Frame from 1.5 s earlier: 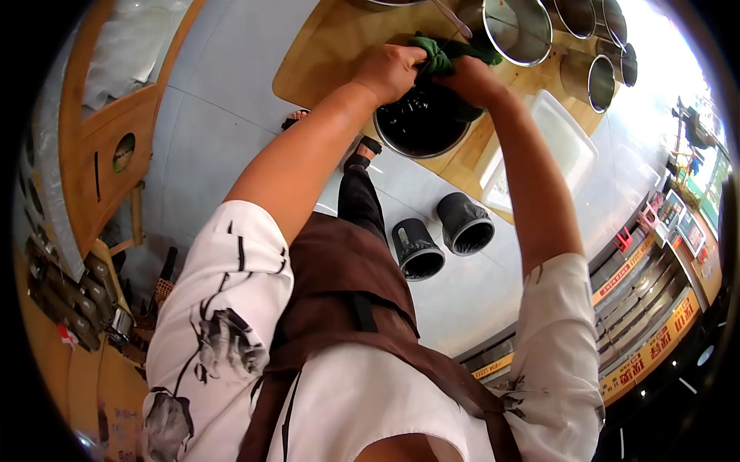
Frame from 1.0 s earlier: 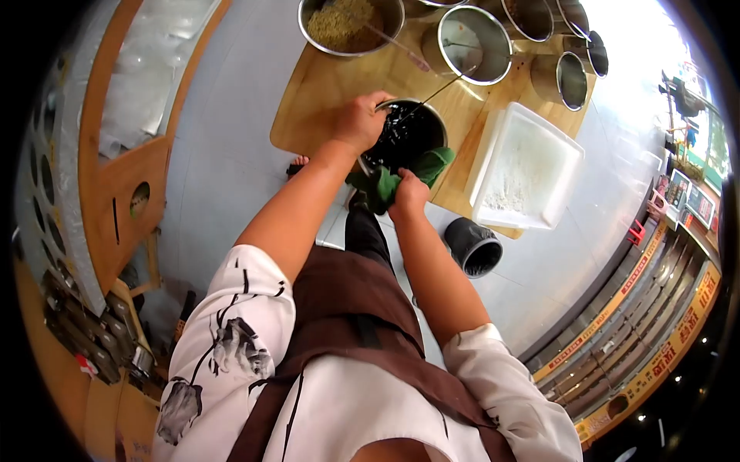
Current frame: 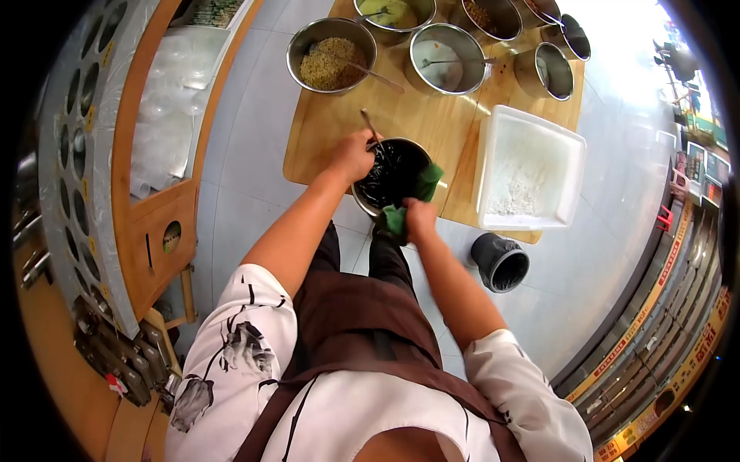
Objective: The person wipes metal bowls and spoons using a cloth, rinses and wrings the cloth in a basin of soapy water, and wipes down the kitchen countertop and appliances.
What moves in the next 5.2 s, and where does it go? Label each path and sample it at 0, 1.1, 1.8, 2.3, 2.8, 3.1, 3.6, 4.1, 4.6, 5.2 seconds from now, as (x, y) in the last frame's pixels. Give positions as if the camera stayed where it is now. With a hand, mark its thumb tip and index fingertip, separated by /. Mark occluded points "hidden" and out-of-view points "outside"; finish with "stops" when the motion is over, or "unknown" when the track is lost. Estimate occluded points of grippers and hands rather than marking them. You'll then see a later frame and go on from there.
green cloth: (414, 199) (419, 179) (383, 225) (549, 253) (531, 177) (517, 177) (533, 177) (536, 179) (527, 166) (539, 187)
steel pot of black sauce: (392, 178) (387, 175) (397, 165) stops
long metal spoon: (372, 132) (372, 136) (347, 149) (364, 203) stops
left hand: (377, 145)/(377, 140) (381, 145)/(388, 140) (370, 146)/(367, 137) (352, 238)/(347, 227) (520, 218)/(532, 200) (526, 175)/(511, 165) (510, 165)/(511, 170) (533, 166)/(525, 167) (508, 151)/(516, 158) (542, 169)/(541, 174)
right hand: (404, 200)/(403, 203) (417, 183)/(417, 187) (388, 215)/(379, 216) (554, 248)/(546, 238) (521, 188)/(536, 174) (519, 177)/(527, 167) (548, 183)/(560, 171) (549, 168)/(558, 161) (541, 173)/(560, 157) (549, 171)/(554, 166)

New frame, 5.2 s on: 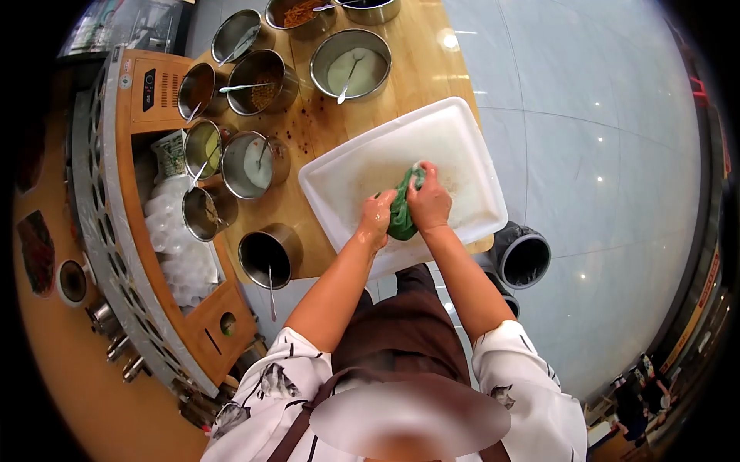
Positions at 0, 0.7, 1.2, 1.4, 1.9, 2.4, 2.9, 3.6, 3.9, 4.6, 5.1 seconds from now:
green cloth: (402, 210) (386, 214) (407, 200) (398, 201) (390, 212) (403, 197) (389, 204) (398, 199) (391, 198) (394, 209) (412, 215)
left hand: (391, 190)/(402, 192) (369, 196)/(386, 195) (376, 187)/(382, 188) (380, 204)/(368, 203) (374, 200)/(385, 190) (385, 195)/(379, 193) (360, 187)/(375, 191) (378, 197)/(380, 196) (380, 198)/(389, 203) (407, 211)/(417, 202) (407, 205)/(426, 205)
right hand: (413, 181)/(424, 166) (344, 238)/(346, 211) (447, 174)/(461, 160) (413, 193)/(421, 164) (356, 231)/(363, 212) (423, 175)/(436, 157) (365, 218)/(370, 191) (420, 178)/(434, 164) (397, 199)/(406, 170) (403, 184)/(414, 154) (420, 189)/(398, 170)

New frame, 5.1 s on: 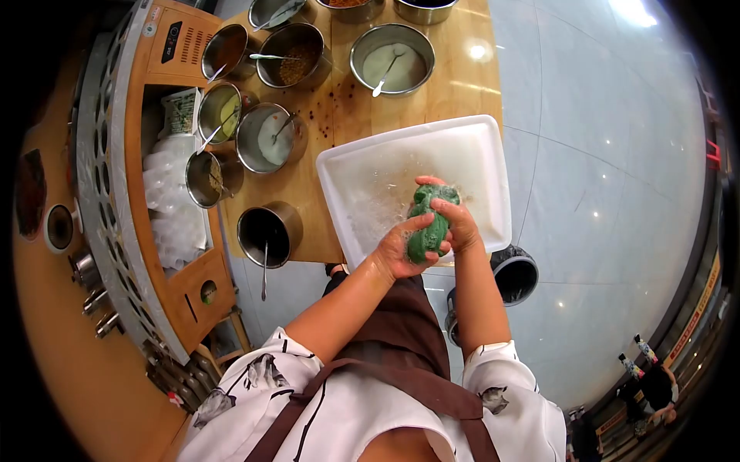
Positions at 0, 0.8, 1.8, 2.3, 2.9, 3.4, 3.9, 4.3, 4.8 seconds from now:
green cloth: (429, 223) (436, 212) (445, 215) (452, 225) (324, 328) (254, 353) (252, 363) (270, 351) (267, 363)
left hand: (427, 213)/(444, 216) (439, 235)/(427, 216) (461, 257)/(457, 247) (440, 249)/(431, 231) (308, 329)/(324, 336) (246, 334)/(251, 329) (225, 343)/(240, 337) (251, 360)/(260, 351) (268, 364)/(273, 360)
right hand: (443, 200)/(422, 176) (435, 188)/(435, 182) (434, 214)/(430, 204) (455, 208)/(455, 211) (334, 314)/(340, 305) (268, 385)/(267, 377) (274, 369)/(275, 368) (318, 347)/(327, 335) (265, 359)/(266, 353)

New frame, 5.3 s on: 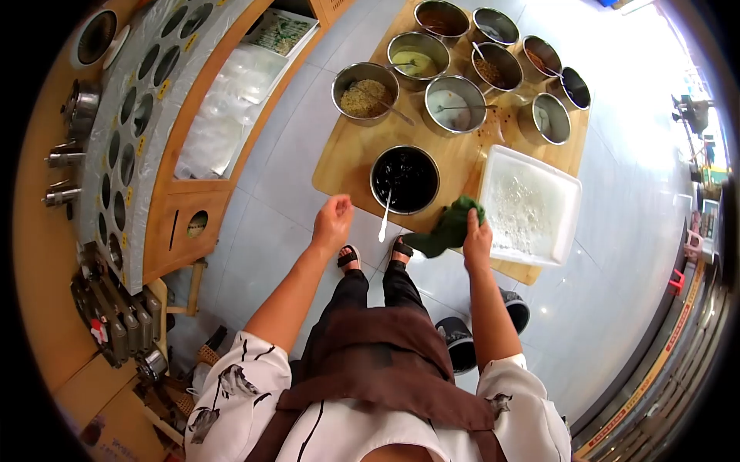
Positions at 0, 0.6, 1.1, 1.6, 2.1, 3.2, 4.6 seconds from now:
green cloth: (449, 228) (430, 178) (437, 192) (420, 176) (428, 209) (417, 204) (314, 286)
steel pot of black sauce: (405, 180) (406, 182) (406, 181) (398, 195) (400, 192) (403, 167) (402, 161)
left hand: (352, 209)/(350, 203) (395, 151)/(392, 150) (393, 152)/(385, 154) (397, 164)/(386, 161) (380, 176)/(369, 181) (377, 162)/(372, 175) (257, 322)/(266, 328)
right hand: (473, 211)/(466, 207) (423, 154)/(436, 140) (423, 188)/(435, 190) (418, 176)/(430, 168) (413, 206)/(428, 211) (413, 191)/(414, 192) (311, 268)/(317, 270)

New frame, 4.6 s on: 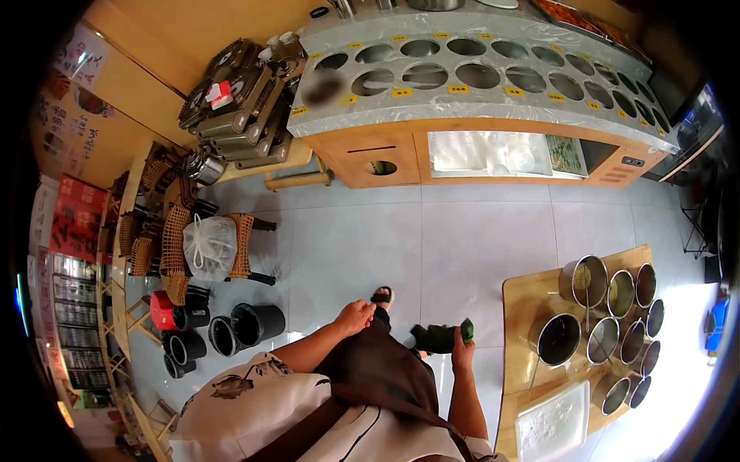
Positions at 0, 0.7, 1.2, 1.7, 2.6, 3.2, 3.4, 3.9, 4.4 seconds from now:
green cloth: (439, 337) (392, 330) (367, 335) (358, 355) (466, 428) (503, 417) (507, 419) (506, 442) (508, 454)
steel pot of brown sauce: (323, 89) (313, 82) (326, 89) (323, 83) (442, 264) (528, 435) (542, 453) outside (550, 446)
white plastic basin: (553, 424) (553, 424) (553, 424) (553, 424) (553, 424) (553, 428) (554, 428) (566, 429) (571, 430)
left hand: (374, 305)/(370, 314) (305, 100)/(299, 105) (309, 96)/(306, 94) (304, 85)/(304, 84) (393, 205)/(402, 196) (485, 361)/(484, 361) (488, 387)/(488, 386) (500, 416)/(498, 417) (511, 398)/(507, 397)
right hand: (457, 329)/(452, 331) (417, 330)/(416, 333) (374, 342)/(367, 343) (369, 366)/(363, 364) (488, 446)/(478, 431) (524, 419)/(514, 422) (522, 425)/(517, 427) (528, 447)/(523, 449) (529, 460)/(520, 456)

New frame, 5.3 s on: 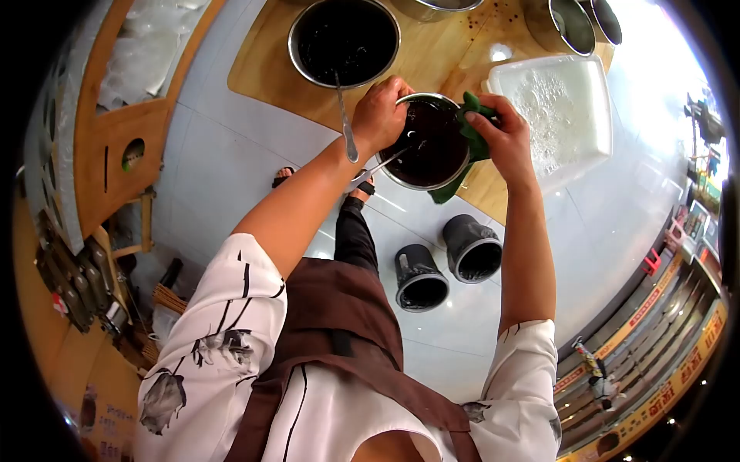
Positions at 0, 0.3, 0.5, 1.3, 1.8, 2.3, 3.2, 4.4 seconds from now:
green cloth: (469, 141) (459, 129) (465, 142) (447, 132) (414, 198) (443, 136) (444, 181) (452, 170)
steel pot of brown sauce: (423, 141) (426, 132) (429, 132) (414, 157) (417, 159) (411, 160) (429, 155) (426, 152)
left hand: (406, 100)/(406, 95) (412, 93)/(410, 88) (410, 94)/(401, 93) (422, 121)/(413, 112) (401, 126)/(389, 128) (425, 116)/(427, 110) (406, 120)/(394, 120) (407, 118)/(397, 110)
right hand: (469, 115)/(471, 103) (455, 109)/(473, 97) (457, 125)/(473, 130) (450, 132)/(458, 129) (422, 181)/(425, 185) (447, 143)/(450, 133) (450, 174)/(459, 171) (454, 167)/(462, 164)

